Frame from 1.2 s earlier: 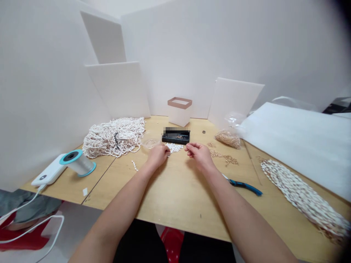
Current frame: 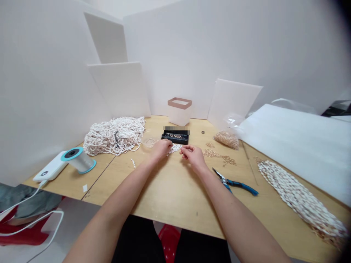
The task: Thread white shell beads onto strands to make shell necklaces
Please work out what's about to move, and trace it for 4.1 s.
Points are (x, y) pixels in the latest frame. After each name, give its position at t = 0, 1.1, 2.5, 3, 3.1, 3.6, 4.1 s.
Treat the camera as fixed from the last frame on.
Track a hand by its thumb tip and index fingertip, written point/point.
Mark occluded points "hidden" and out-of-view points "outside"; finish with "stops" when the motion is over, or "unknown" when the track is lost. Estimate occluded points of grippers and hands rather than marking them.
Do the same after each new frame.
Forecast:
right hand: (181, 148)/(182, 149) (180, 148)/(181, 150) (172, 151)/(174, 152) stops

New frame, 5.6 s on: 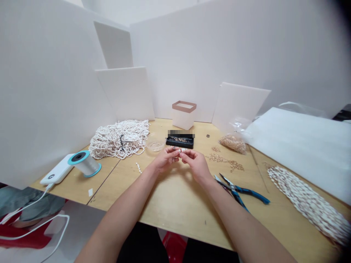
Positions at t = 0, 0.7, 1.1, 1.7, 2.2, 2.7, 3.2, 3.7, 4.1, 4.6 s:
clear thread strung with white shell beads: (138, 167) (139, 168) (139, 168) (139, 168) (139, 168) (139, 168) (139, 168) (139, 168) (140, 167) (148, 167)
left hand: (179, 153)/(179, 151) (179, 153)/(179, 152) (180, 153)/(179, 151) (180, 153)/(179, 151) (180, 152)/(179, 151) (180, 153)/(180, 152) (180, 153)/(180, 152) (181, 156)/(183, 154) (179, 153)/(180, 154) (154, 154)/(155, 156)
right hand: (181, 154)/(180, 154) (181, 154)/(181, 154) (181, 154)/(180, 154) (181, 154)/(180, 153) (180, 154)/(180, 153) (181, 154)/(180, 153) (180, 154)/(180, 153) (183, 153)/(183, 152) (203, 140)/(203, 143) (217, 139)/(220, 144)

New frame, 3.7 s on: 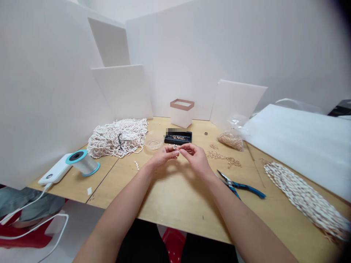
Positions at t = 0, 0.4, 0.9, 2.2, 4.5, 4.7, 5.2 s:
clear thread strung with white shell beads: (137, 166) (138, 165) (146, 165) (138, 172) (145, 169) (143, 170) (133, 167)
left hand: (179, 153)/(181, 152) (176, 150)/(178, 151) (152, 152)/(153, 154) unknown
right hand: (180, 150)/(180, 149) (200, 137)/(200, 140) (214, 136)/(217, 140) (198, 146)/(201, 144) (191, 146)/(193, 143) (190, 146)/(194, 143) (182, 148)/(183, 149)

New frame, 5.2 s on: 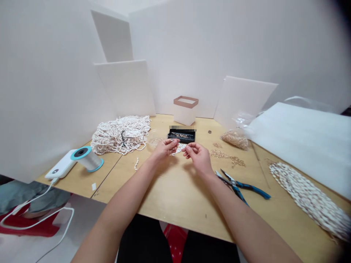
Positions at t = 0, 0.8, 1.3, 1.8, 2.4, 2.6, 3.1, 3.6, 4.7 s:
left hand: (178, 142)/(179, 143) (180, 148)/(180, 148) stops

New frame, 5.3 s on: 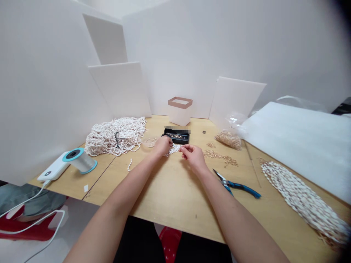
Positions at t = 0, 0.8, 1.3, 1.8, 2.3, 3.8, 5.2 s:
right hand: (180, 147)/(180, 149) (173, 150)/(174, 152) stops

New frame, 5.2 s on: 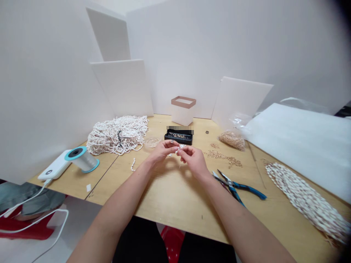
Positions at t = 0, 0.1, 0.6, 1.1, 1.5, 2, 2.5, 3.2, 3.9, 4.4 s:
clear thread strung with white shell beads: (133, 164) (132, 165) (132, 164) (132, 164) (132, 164) (132, 165) (133, 164) (133, 164) (158, 153) (136, 166)
left hand: (179, 150)/(178, 147) (179, 149)/(177, 146) (179, 149)/(177, 146) (178, 148)/(175, 145) (178, 148)/(175, 145) (179, 149)/(176, 146) (178, 149)/(175, 145) (178, 148)/(177, 141) (170, 149)/(172, 144) (147, 158)/(151, 153)
right hand: (178, 150)/(179, 153) (178, 151)/(179, 153) (178, 150)/(178, 150) (178, 149)/(179, 149) (177, 150)/(178, 151) (178, 149)/(178, 150) (178, 150)/(177, 150) (178, 149)/(179, 151) (206, 134)/(208, 139) (211, 136)/(213, 140)

